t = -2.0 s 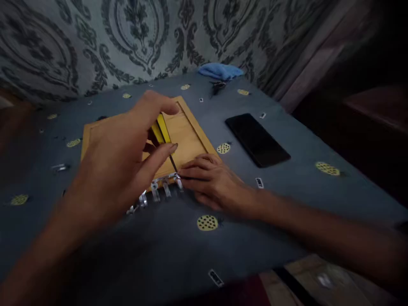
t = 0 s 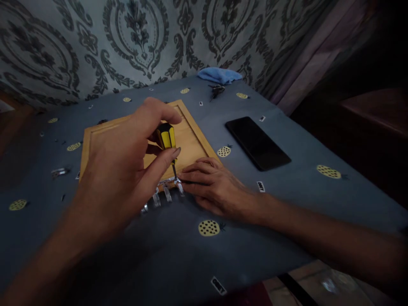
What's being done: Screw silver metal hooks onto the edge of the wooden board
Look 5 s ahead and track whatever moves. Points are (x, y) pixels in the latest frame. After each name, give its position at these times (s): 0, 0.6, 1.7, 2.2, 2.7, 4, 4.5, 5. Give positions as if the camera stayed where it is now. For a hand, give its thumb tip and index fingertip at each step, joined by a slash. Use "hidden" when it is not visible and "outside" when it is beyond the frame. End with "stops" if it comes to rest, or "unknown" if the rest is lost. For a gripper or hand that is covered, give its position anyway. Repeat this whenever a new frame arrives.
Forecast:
yellow and black screwdriver: (170, 148) (165, 143) (173, 146) hidden hidden (169, 151) (146, 142) (137, 157)

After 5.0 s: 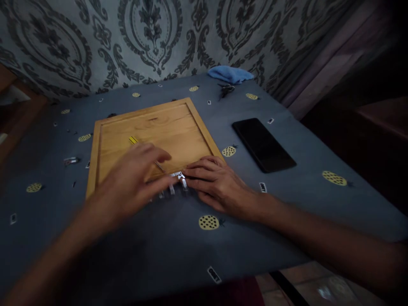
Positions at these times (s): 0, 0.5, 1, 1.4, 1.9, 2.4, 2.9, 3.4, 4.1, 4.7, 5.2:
yellow and black screwdriver: (137, 144) (137, 144) (137, 144) (137, 144) (137, 144) (134, 146) (182, 141) (180, 149) (169, 156) (155, 157) (153, 162)
left hand: (171, 170)/(168, 160) (182, 192)/(177, 178) (185, 192)/(177, 180) (188, 191)/(177, 179) (188, 191)/(178, 179) (187, 189)/(179, 173) (186, 189)/(177, 179) stops
right hand: (194, 189)/(180, 186) (195, 188)/(180, 185) (194, 188)/(180, 185) (196, 187)/(181, 185) (184, 155)/(174, 146) (142, 151)/(143, 147) (185, 128)/(196, 126) (182, 146)/(191, 141) (169, 155)/(189, 152) (171, 157)/(181, 151) (172, 161)/(181, 153)

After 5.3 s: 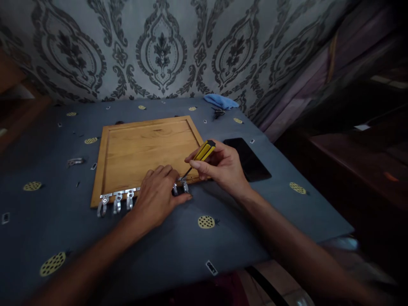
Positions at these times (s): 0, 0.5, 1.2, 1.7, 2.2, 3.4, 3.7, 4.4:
yellow and black screwdriver: (198, 159) (201, 162) (200, 159) (195, 155) (197, 158) (192, 158) (204, 151) (195, 157)
right hand: (188, 163)/(191, 157) (189, 165)/(195, 163) (188, 161)/(200, 162) (186, 152)/(199, 156) (187, 159)/(198, 162) (183, 163)/(186, 162) (190, 154)/(202, 159) (183, 160)/(194, 161)

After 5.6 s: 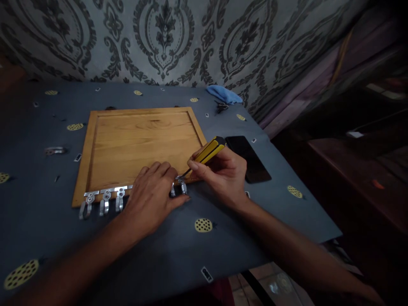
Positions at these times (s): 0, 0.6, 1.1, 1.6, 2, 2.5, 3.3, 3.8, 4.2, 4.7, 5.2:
yellow and black screwdriver: (202, 157) (198, 157) (211, 153) (200, 157) (200, 154) (204, 160) (202, 158) (200, 158) (197, 159) (213, 152) (193, 160)
right hand: (183, 162)/(197, 165) (184, 163)/(188, 163) (194, 155)/(202, 158) (184, 159)/(199, 168) (186, 158)/(185, 151) (186, 163)/(197, 167) (183, 162)/(198, 168) (182, 167)/(192, 167) (180, 170)/(190, 170) (187, 158)/(201, 161) (175, 167)/(189, 169)

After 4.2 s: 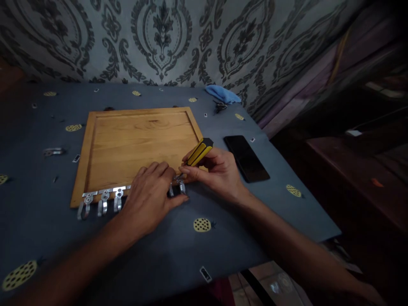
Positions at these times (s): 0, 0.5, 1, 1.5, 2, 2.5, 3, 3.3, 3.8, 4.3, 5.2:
yellow and black screwdriver: (194, 158) (210, 152) (191, 159) (190, 160) (190, 161) (192, 159) (189, 154) stops
left hand: (182, 194)/(175, 180) (183, 194)/(175, 181) (181, 193)/(175, 180) (181, 192)/(175, 178) (182, 188)/(173, 170) (208, 155)/(216, 159) (198, 151)/(198, 151) (196, 151)/(199, 153) (198, 150)/(201, 151) (197, 148)/(200, 150) (192, 149)/(203, 144)
right hand: (177, 169)/(188, 169) (184, 158)/(199, 160) (173, 167)/(187, 169) (173, 167)/(186, 169) (173, 167)/(192, 170) (176, 165)/(185, 166) (185, 212)/(186, 180) (180, 211)/(182, 179) (177, 202)/(183, 180) (179, 196)/(182, 181) (180, 197)/(183, 181)

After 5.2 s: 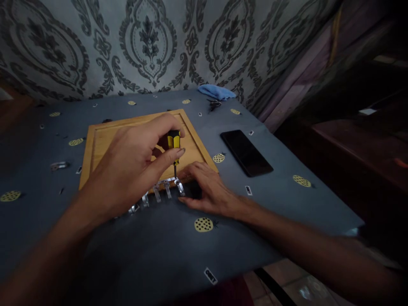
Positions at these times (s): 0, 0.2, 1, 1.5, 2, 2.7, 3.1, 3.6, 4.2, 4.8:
yellow and black screwdriver: (175, 151) (175, 151) (183, 152) (183, 149) (184, 147) (175, 154) (179, 152) (173, 154) (173, 157) (108, 179)
left hand: (178, 148)/(188, 143) (179, 148)/(187, 144) (192, 152)/(194, 150) (190, 147)/(202, 141) (222, 126)/(201, 142) (199, 127)/(195, 132) (215, 123)/(211, 142) (199, 111)/(193, 128) (205, 115)/(200, 130) (171, 204)/(161, 185)

